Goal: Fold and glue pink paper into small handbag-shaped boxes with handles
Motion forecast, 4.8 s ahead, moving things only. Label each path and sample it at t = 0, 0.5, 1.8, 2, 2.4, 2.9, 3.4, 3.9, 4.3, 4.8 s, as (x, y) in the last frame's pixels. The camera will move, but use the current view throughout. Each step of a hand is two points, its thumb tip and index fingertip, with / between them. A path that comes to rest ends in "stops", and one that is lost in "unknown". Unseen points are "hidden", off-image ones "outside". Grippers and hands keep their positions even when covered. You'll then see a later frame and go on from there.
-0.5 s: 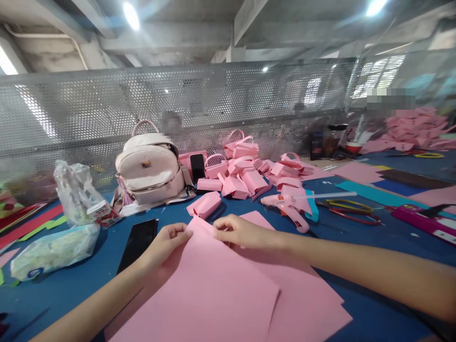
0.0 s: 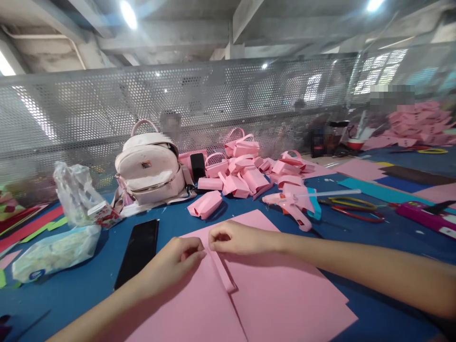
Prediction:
large pink paper sheet: (196, 309) (197, 311) (198, 311) (200, 310) (201, 307) (202, 309) (204, 305) (203, 305) (203, 308) (210, 310)
left hand: (207, 251)/(195, 264) (211, 253)/(200, 268) (209, 252)/(200, 269) (206, 252)/(197, 272) (202, 248)/(198, 264) (211, 247)/(201, 265) (212, 253)/(194, 266) (210, 255)/(194, 263) (213, 260)/(203, 269) (209, 256)/(198, 269)
right hand: (213, 248)/(218, 253) (212, 255)/(216, 260) (210, 251)/(218, 259) (203, 251)/(215, 259) (202, 244)/(214, 252) (207, 247)/(216, 253) (210, 253)/(223, 252) (212, 253)/(225, 256) (207, 252)/(227, 258) (203, 247)/(222, 258)

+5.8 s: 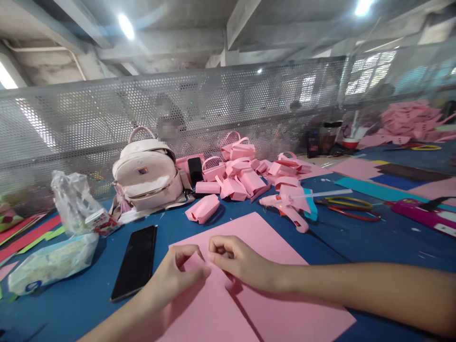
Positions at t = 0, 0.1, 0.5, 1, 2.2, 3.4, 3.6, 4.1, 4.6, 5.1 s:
large pink paper sheet: (203, 314) (203, 313) (202, 312) (205, 311) (211, 314) (213, 309) (214, 310) (189, 299) (152, 286) (152, 286)
narrow pink paper strip: (219, 273) (220, 273) (219, 271) (219, 270) (228, 260) (218, 260) (219, 258) (245, 241) (250, 246) (236, 236)
left hand: (211, 267)/(200, 271) (211, 268)/(201, 271) (211, 267)/(201, 272) (213, 265)/(201, 271) (215, 272)/(201, 282) (212, 271)/(202, 276) (214, 271)/(203, 279) (183, 250)/(190, 251) (218, 228)/(221, 222) (207, 223)/(204, 231)
right hand: (212, 261)/(223, 263) (213, 262)/(222, 263) (213, 260)/(223, 261) (213, 261)/(225, 264) (219, 239)/(230, 250) (219, 260)/(226, 262) (218, 263)/(230, 262) (240, 237)/(246, 242) (246, 244)/(245, 248) (262, 242)/(270, 253)

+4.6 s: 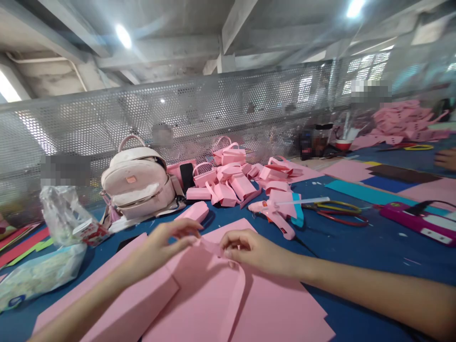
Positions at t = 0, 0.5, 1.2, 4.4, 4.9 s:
narrow pink paper strip: (227, 256) (215, 245) (225, 267) hidden hidden
left hand: (195, 237)/(201, 231) (186, 233)/(184, 241) (207, 248)/(206, 261) unknown
right hand: (221, 255)/(222, 258) (240, 251)/(249, 262) (238, 262)/(261, 269) (226, 261)/(232, 256) (217, 247)/(232, 253)

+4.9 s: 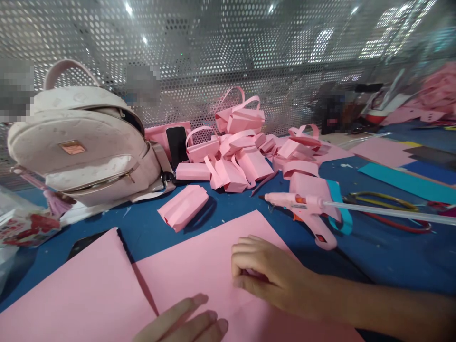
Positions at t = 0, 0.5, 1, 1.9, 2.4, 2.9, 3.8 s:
right hand: (229, 277)/(253, 287) (229, 292)/(249, 299) (224, 303)/(235, 301) (221, 294)/(233, 296) (220, 294)/(233, 295) (230, 302)/(240, 304) (238, 307)/(237, 303)

